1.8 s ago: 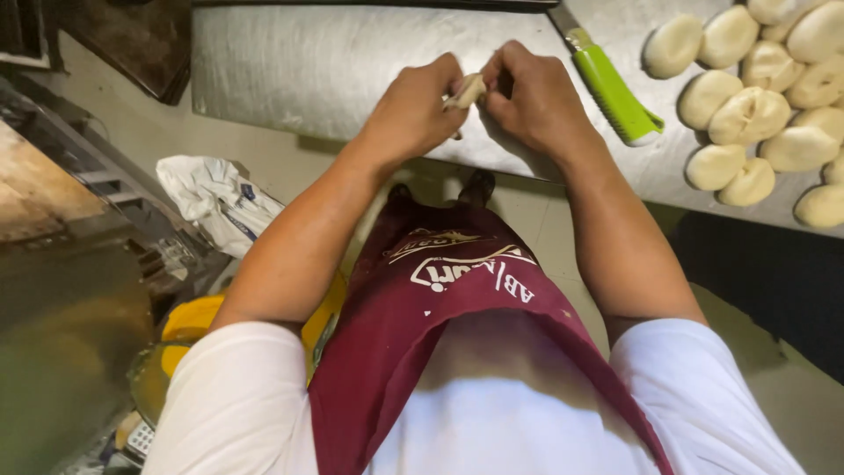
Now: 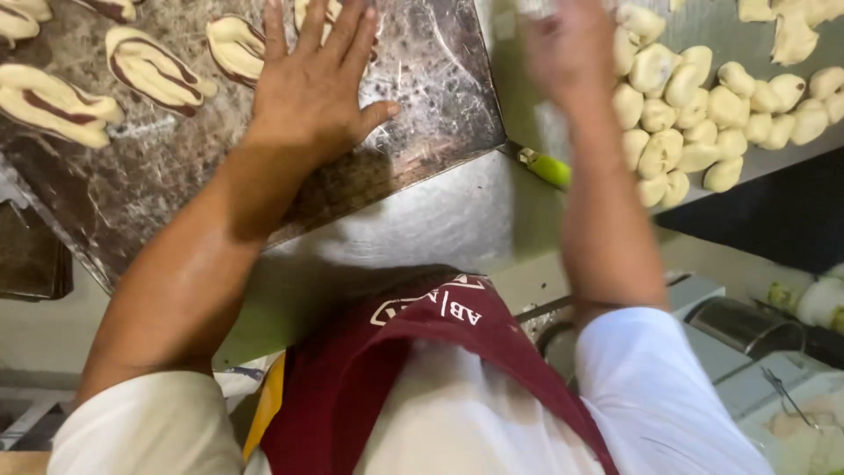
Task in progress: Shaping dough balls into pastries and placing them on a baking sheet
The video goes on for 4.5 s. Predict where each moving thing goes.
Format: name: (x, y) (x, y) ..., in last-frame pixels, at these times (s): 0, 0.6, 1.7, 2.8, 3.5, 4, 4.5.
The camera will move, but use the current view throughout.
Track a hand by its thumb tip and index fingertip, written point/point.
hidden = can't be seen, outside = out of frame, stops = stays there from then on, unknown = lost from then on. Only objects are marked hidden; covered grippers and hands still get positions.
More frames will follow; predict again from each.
green utility knife: (541, 164) (541, 164) (541, 164) (541, 164) (548, 279) (493, 273) (503, 300)
filled dough piece: hidden hidden (475, 261) (471, 247) (476, 243) (472, 250) (466, 248)
left hand: (399, 104)/(370, 10) (424, 263)/(401, 238) (495, 291)/(486, 277) (524, 283)/(503, 255) (477, 276)/(451, 251) (465, 286)/(465, 259) (465, 291)/(453, 254)
right hand: (526, 29)/(528, 13) (611, 66)/(612, 71) (489, 223)/(493, 220) (427, 226)/(417, 208) (571, 317)/(536, 261) (509, 317)/(495, 273) (522, 346)/(505, 299)

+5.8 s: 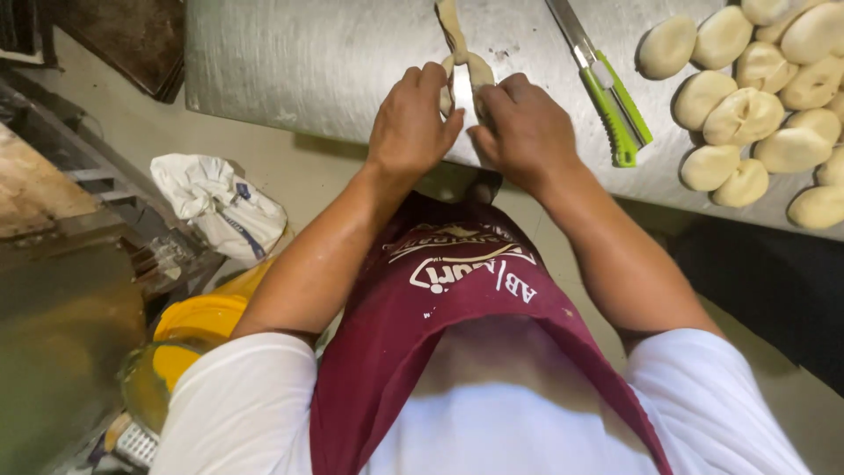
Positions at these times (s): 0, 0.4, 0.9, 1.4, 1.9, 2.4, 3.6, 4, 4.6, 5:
green utility knife: (601, 87) (601, 87) (601, 87) (601, 87) (601, 87) (601, 87) (601, 87) (601, 87) (607, 154) (520, 204)
filled dough piece: (462, 66) (446, 78) (446, 89) (470, 105) (488, 13) outside hidden hidden hidden hidden
filled dough piece: hidden hidden hidden hidden hidden hidden (480, 76) (476, 89) (497, 87) (485, 82)
left hand: (456, 108)/(442, 84) (437, 114)/(434, 100) (437, 113)/(412, 75) (461, 102)/(453, 88) outside outside (508, 132)/(511, 87) (521, 176)/(517, 105) (502, 126)/(479, 43) (437, 114)/(435, 63)
right hand: (485, 119)/(489, 105) (469, 120)/(473, 114) (444, 27)/(465, 25) (503, 119)/(498, 109) (508, 44)/(521, 16) outside (490, 21)/outside unknown

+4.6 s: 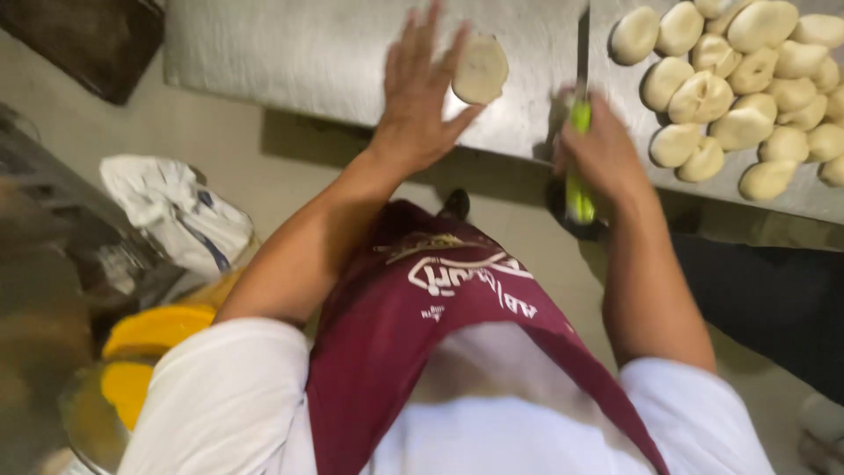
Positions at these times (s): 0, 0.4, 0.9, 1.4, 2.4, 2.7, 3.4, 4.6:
green utility knife: (580, 132) (504, 181) (456, 75) (476, 78) (602, 60) stops
filled dough piece: (479, 70) (467, 65) (462, 60) (457, 57) (472, 43) (468, 41) (454, 78) outside
left hand: (482, 111)/(462, 25) (421, 97)/(420, 46) (434, 133)/(454, 80) (453, 118)/(457, 78) (454, 84)/(448, 62) (433, 72)/(437, 60) (444, 84)/(425, 61) outside
right hand: (564, 130)/(558, 94) (505, 153)/(507, 159) (459, 116)/(464, 56) (479, 132)/(483, 71) (492, 97)/(497, 87) (518, 71)/(521, 69) (465, 19)/(478, 22) outside

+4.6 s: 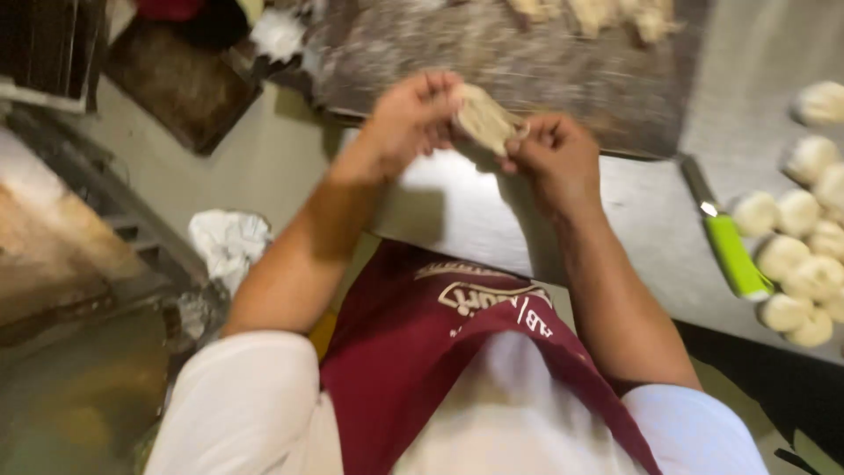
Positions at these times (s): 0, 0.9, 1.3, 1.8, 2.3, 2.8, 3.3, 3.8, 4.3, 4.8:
green utility knife: (724, 235) (724, 235) (724, 235) (724, 235) (724, 235) (724, 271) (619, 257) (633, 241) (700, 249) (702, 214)
filled dough piece: (485, 120) (370, 51) (377, 46) stops
filled dough piece: hidden hidden (763, 207) (632, 243) (634, 240) (641, 245) (629, 238) (631, 233) (640, 222) (631, 226)
left hand: (461, 99)/(460, 87) (409, 133)/(406, 46) (525, 186)/(526, 140) (614, 286)/(634, 256) (620, 311)/(647, 269) (618, 282)/(630, 225) (590, 281)/(605, 241) (618, 273)/(623, 244) (632, 176)/(619, 188) (604, 241)/(593, 224)
right hand: (507, 143)/(526, 135) (556, 129)/(554, 109) (749, 212)/(761, 200) (628, 204)/(639, 190) (657, 164)/(654, 151) (724, 287)/(731, 239) (619, 319)/(625, 265) (634, 302)/(645, 251) (705, 277)/(713, 227) (653, 247)/(656, 238)

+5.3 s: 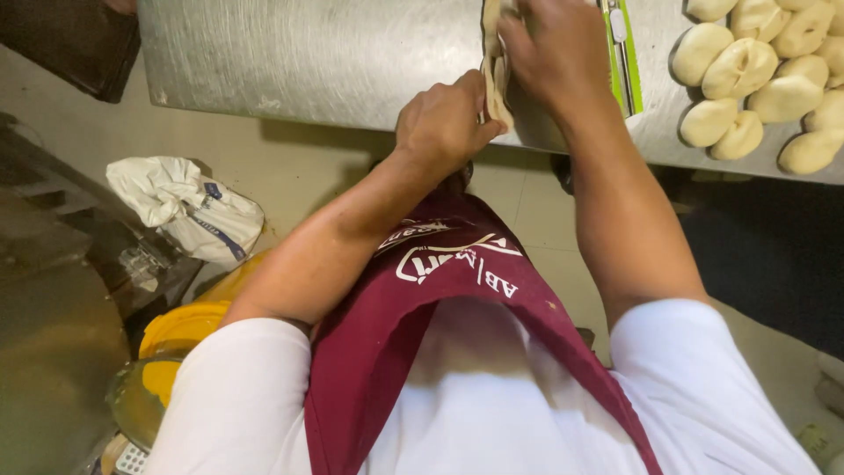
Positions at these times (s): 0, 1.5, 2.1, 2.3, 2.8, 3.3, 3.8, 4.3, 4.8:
green utility knife: (620, 46) (620, 46) (620, 46) (620, 46) (620, 46) (623, 46) (627, 47) (526, 85) (544, 108)
filled dough piece: (496, 66) outside outside outside stops
filled dough piece: hidden hidden hidden outside (510, 40) (521, 43) (543, 35) (529, 40) (536, 44)
left hand: (499, 124)/(471, 103) outside outside outside (504, 120)/(511, 67) (532, 145)/(546, 83) (557, 113)/(558, 21) (498, 93)/(515, 56) (504, 98)/(520, 62)
right hand: (499, 24)/(515, 19) outside outside outside outside unknown

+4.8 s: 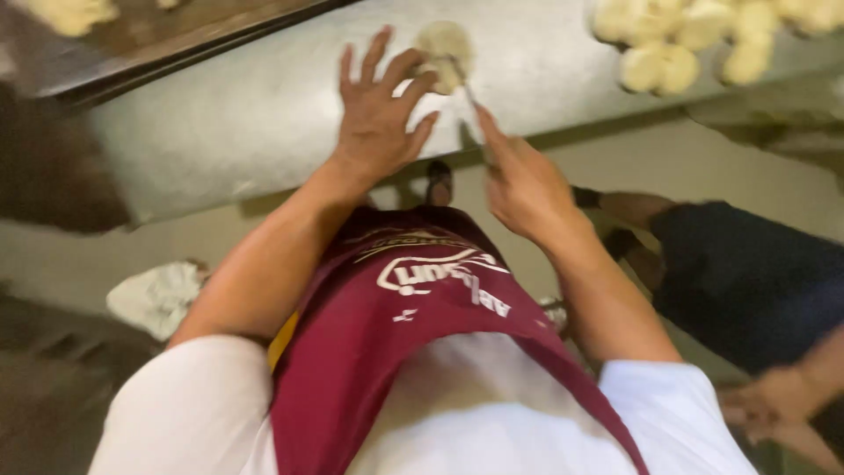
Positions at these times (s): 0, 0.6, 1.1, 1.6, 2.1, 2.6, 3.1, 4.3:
green utility knife: (475, 106) (535, 90) (545, 41) stops
filled dough piece: (444, 55) (457, 46) (431, 29) (408, 62) (416, 75) (457, 88) (365, 55) outside
left hand: (435, 111)/(436, 75) (457, 50)/(448, 51) (447, 74)/(421, 57) (415, 104)/(402, 94) (439, 118)/(398, 93) (441, 92)/(435, 73) (362, 51)/(340, 38) (249, 10)/outside
right hand: (494, 168)/(477, 106) (542, 112)/(543, 46) (467, 79)/(476, 72) (428, 97)/(430, 98) (391, 17)/(412, 18) (479, 95)/(491, 76) (392, 57)/(399, 42) outside

